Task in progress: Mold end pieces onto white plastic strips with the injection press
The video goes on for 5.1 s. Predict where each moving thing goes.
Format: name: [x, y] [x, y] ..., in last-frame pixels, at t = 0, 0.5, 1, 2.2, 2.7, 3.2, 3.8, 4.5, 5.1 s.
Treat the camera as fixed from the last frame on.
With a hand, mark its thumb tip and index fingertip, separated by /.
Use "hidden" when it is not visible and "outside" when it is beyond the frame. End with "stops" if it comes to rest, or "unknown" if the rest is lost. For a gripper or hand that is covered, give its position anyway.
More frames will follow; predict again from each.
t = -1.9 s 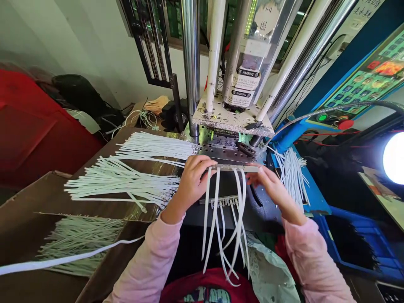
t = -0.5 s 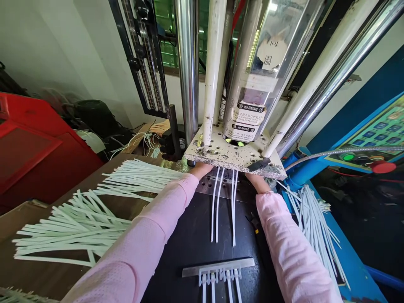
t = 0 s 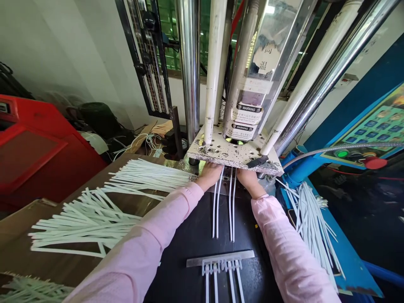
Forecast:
slotted metal holder bar: [220, 258] [220, 258] [220, 258] [220, 258] [204, 267] [217, 290] [202, 278] [221, 242] [213, 255]
set of four white plastic strips: [224, 286] [224, 286] [224, 286] [224, 286] outside outside outside outside [178, 272]
comb-shaped plastic runner: [222, 266] [222, 266] [222, 266] [222, 266] outside outside hidden hidden hidden
left hand: [219, 169]/[222, 169] [216, 172]/[223, 164] [170, 295]/[166, 246] [180, 289]/[184, 254] [191, 281]/[196, 273] [184, 277]/[189, 272] [180, 277]/[186, 260] outside [107, 296]/outside

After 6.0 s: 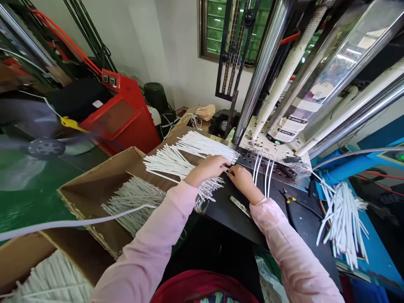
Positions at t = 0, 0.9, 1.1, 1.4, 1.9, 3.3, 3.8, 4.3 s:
slotted metal holder bar: [241, 207] [241, 207] [241, 207] [251, 215] [254, 216] stops
white plastic strip: hidden [328, 281] [300, 285] [286, 282] [281, 277] [282, 280] stops
white plastic strip: hidden [233, 173] [247, 254] [242, 264] [241, 265] [246, 264] stops
white plastic strip: hidden hidden hidden hidden hidden [249, 179] [341, 296] [287, 294]
left hand: [225, 170]/[229, 168] [219, 170]/[230, 161] [219, 191]/[229, 194] [246, 204]/[250, 206] [252, 212]/[255, 217] [229, 160]/[230, 164] [238, 147]/[240, 148] [232, 179]/[239, 173]
right hand: [230, 174]/[230, 175] [288, 224]/[285, 221] [266, 225]/[262, 224] [262, 223]/[258, 222] [261, 223]/[257, 222] [274, 188]/[270, 187] [288, 228]/[285, 224] [269, 230]/[265, 228]

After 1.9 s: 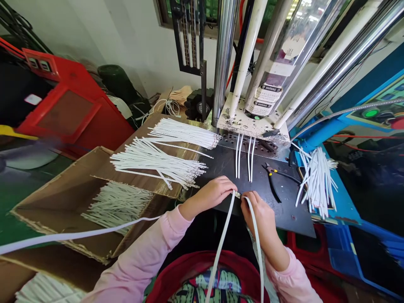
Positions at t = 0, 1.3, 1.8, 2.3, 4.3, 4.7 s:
set of four white plastic strips: [245, 157] [245, 157] [245, 157] [245, 157] [245, 157] [243, 185]
white plastic strip: [259, 246] [260, 249] [260, 249] [260, 249] [253, 210] [252, 212]
white plastic strip: [221, 244] [226, 243] [226, 243] [226, 243] [237, 212] [236, 213]
white plastic strip: hidden [232, 160] [312, 245] [269, 253] [259, 211] [257, 214]
white plastic strip: hidden hidden hidden [211, 199] [224, 214] [222, 217]
left hand: [235, 191]/[239, 194] [210, 144]/[211, 147] [211, 128]/[214, 127] [200, 162]/[204, 155] [226, 201]/[229, 195] [223, 197]/[227, 194]
right hand: [245, 199]/[242, 199] [255, 164]/[252, 163] [269, 198]/[267, 196] [253, 203]/[249, 203] unknown

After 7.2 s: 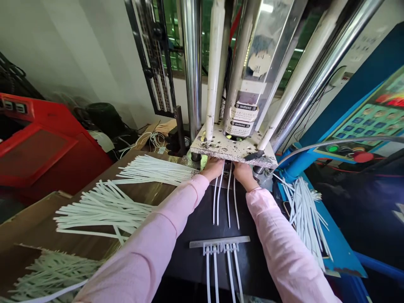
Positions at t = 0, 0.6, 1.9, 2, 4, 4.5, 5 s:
slotted metal holder bar: [219, 242] [219, 242] [219, 242] [219, 242] [207, 269] [206, 231] [222, 215]
set of four white plastic strips: [222, 276] [222, 276] [222, 276] [222, 276] [194, 289] [219, 262] [231, 281]
left hand: [219, 166]/[225, 162] [174, 266]/[174, 226] [155, 264]/[172, 229] [156, 264]/[172, 230] [188, 253]/[189, 248] [199, 281]/outside [224, 301]/outside
right hand: [238, 168]/[233, 163] [272, 286]/[273, 248] [273, 280]/[273, 253] [273, 282]/[272, 253] [250, 276]/[243, 260] [222, 241]/[230, 243] [232, 232]/[238, 233]

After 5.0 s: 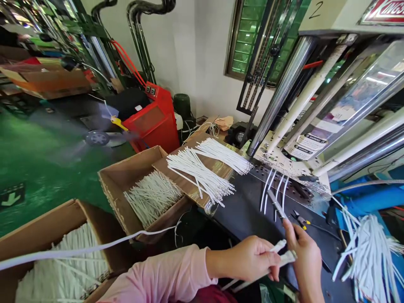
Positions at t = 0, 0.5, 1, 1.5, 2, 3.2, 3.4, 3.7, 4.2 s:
slotted metal holder bar: [276, 205] [253, 216] [258, 218] [258, 218] [258, 218] [258, 218] [258, 218] [259, 221] [260, 224]
set of four white plastic strips: [262, 265] [238, 143] hidden hidden hidden hidden hidden hidden hidden
white plastic strip: hidden hidden hidden hidden hidden outside [300, 302] [289, 300] [284, 299]
white plastic strip: hidden hidden hidden hidden hidden [269, 149] [272, 201] [232, 247] [237, 243]
left hand: [286, 253]/[275, 276] [251, 151]/[253, 123] [226, 182]/[229, 175] [231, 171]/[234, 172] [240, 165]/[240, 170] [254, 129]/[262, 128] [254, 177]/[261, 177] [258, 211]/[259, 214] [257, 216]/[258, 220]
right hand: [282, 223]/[282, 229] [260, 227]/[259, 221] [243, 176]/[243, 175] [255, 190]/[252, 183] [252, 182]/[251, 186] [309, 238]/[307, 233] [275, 235]/[271, 233] [268, 231]/[265, 230] [266, 232]/[263, 230]

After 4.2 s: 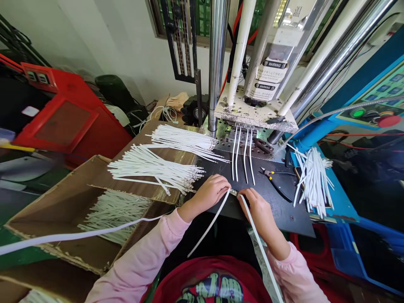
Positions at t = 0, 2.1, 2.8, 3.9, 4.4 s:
white plastic strip: [260, 246] [258, 250] [258, 250] [247, 216] [233, 202]
white plastic strip: [211, 224] [215, 223] [215, 223] [221, 212] [214, 201]
white plastic strip: hidden [334, 223] [261, 239] [256, 220] [237, 206]
white plastic strip: hidden [203, 240] [224, 248] [225, 215] [205, 204]
left hand: [229, 187]/[231, 190] [201, 177]/[208, 175] [219, 190]/[222, 192] [214, 192]/[223, 191] [208, 189]/[215, 183]
right hand: [241, 197]/[238, 196] [311, 169]/[308, 165] [253, 200]/[250, 200] [259, 132]/[259, 130] unknown

